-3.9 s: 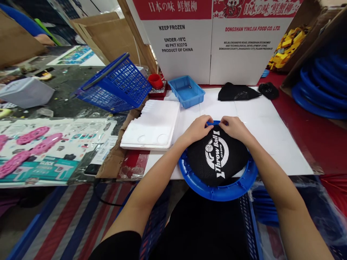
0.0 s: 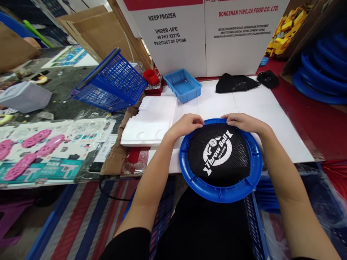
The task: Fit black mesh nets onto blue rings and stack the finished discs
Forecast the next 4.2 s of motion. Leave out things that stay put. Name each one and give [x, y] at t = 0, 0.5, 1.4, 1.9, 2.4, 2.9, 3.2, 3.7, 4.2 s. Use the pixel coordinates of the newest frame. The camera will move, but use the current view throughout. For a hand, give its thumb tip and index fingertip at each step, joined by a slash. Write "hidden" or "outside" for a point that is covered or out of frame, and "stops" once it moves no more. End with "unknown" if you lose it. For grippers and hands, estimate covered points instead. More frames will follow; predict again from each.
blue plastic ring: [221, 160] [222, 161] [221, 161] [222, 160] [221, 159] [219, 159] [218, 159] [217, 159] [226, 139]
black mesh net with Throw Ball logo: [219, 155] [219, 155] [219, 157] [219, 154] [218, 153] [217, 152] [216, 153] [215, 153] [223, 135]
left hand: [202, 126]/[204, 126] [211, 129]/[214, 126] [213, 132]/[213, 130] [209, 122]/[212, 122] [210, 121]/[211, 120] [214, 121]/[215, 122] [212, 121]/[215, 122] [212, 123]/[215, 123] [205, 120]/[199, 126]
right hand: [228, 123]/[227, 127] [222, 129]/[216, 127] [219, 130]/[220, 133] [221, 123]/[221, 124] [222, 120]/[219, 123] [218, 120]/[216, 122] [215, 121]/[213, 124] [217, 120]/[216, 121] [235, 123]/[238, 121]

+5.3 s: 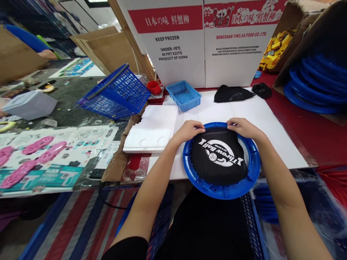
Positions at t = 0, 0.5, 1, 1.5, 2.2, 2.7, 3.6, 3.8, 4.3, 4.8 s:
left hand: [205, 131]/[204, 132] [203, 129]/[204, 129] [202, 130]/[205, 130] [202, 130]/[205, 130] [213, 139]/[214, 133] [208, 130]/[209, 130] [208, 128]/[208, 127] [208, 128]/[209, 128] [213, 127]/[214, 129] [212, 126]/[213, 128]
right hand: [227, 127]/[228, 128] [228, 125]/[227, 127] [228, 126]/[227, 127] [227, 126]/[226, 127] [220, 135]/[214, 132] [220, 128]/[219, 130] [220, 126]/[218, 127] [220, 126]/[218, 127] [221, 126]/[219, 129] [215, 127]/[214, 129]

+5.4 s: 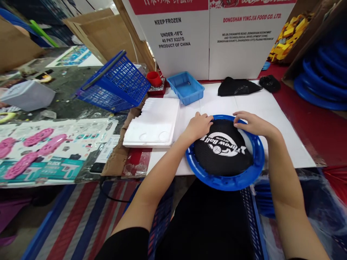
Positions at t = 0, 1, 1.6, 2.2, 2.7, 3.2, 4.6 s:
blue plastic ring: [225, 152] [222, 150] [222, 150] [221, 150] stops
left hand: [211, 122]/[211, 121] [216, 133]/[208, 132] [210, 128]/[208, 128] [208, 122]/[209, 119] [206, 117]/[208, 114] [207, 117]/[208, 115] [212, 122]/[212, 120]

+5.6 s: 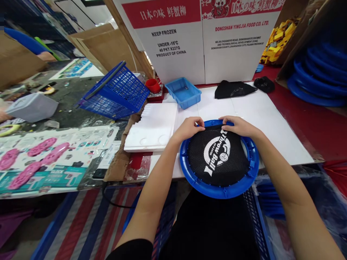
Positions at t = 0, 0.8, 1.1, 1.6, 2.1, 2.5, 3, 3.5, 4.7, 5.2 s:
left hand: [204, 129]/[204, 128] [205, 124]/[206, 126] [205, 125]/[206, 125] [212, 125]/[213, 126] [212, 122]/[213, 122] [211, 123]/[211, 123] [208, 123]/[213, 125] [212, 128]/[215, 127] [217, 133]/[220, 123] [218, 132]/[220, 121]
right hand: [222, 128]/[224, 127] [223, 122]/[222, 124] [224, 123]/[224, 125] [218, 125]/[218, 126] [218, 122]/[219, 124] [218, 123]/[219, 125] [219, 123]/[219, 124] [222, 128]/[220, 129] [221, 125]/[216, 124] [223, 126]/[218, 125]

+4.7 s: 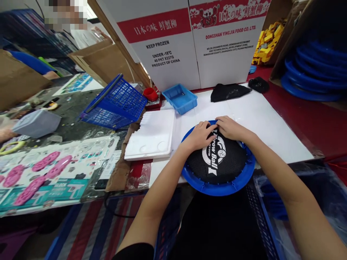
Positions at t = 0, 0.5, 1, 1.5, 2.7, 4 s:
left hand: [215, 135]/[217, 126] [215, 134]/[217, 123] [215, 133]/[215, 123] [202, 125]/[197, 124] [210, 136]/[209, 132] [204, 129]/[206, 129]
right hand: [218, 128]/[213, 127] [220, 128]/[216, 127] [228, 122]/[229, 125] [226, 129]/[224, 123] [224, 128]/[222, 129] [223, 124]/[223, 127]

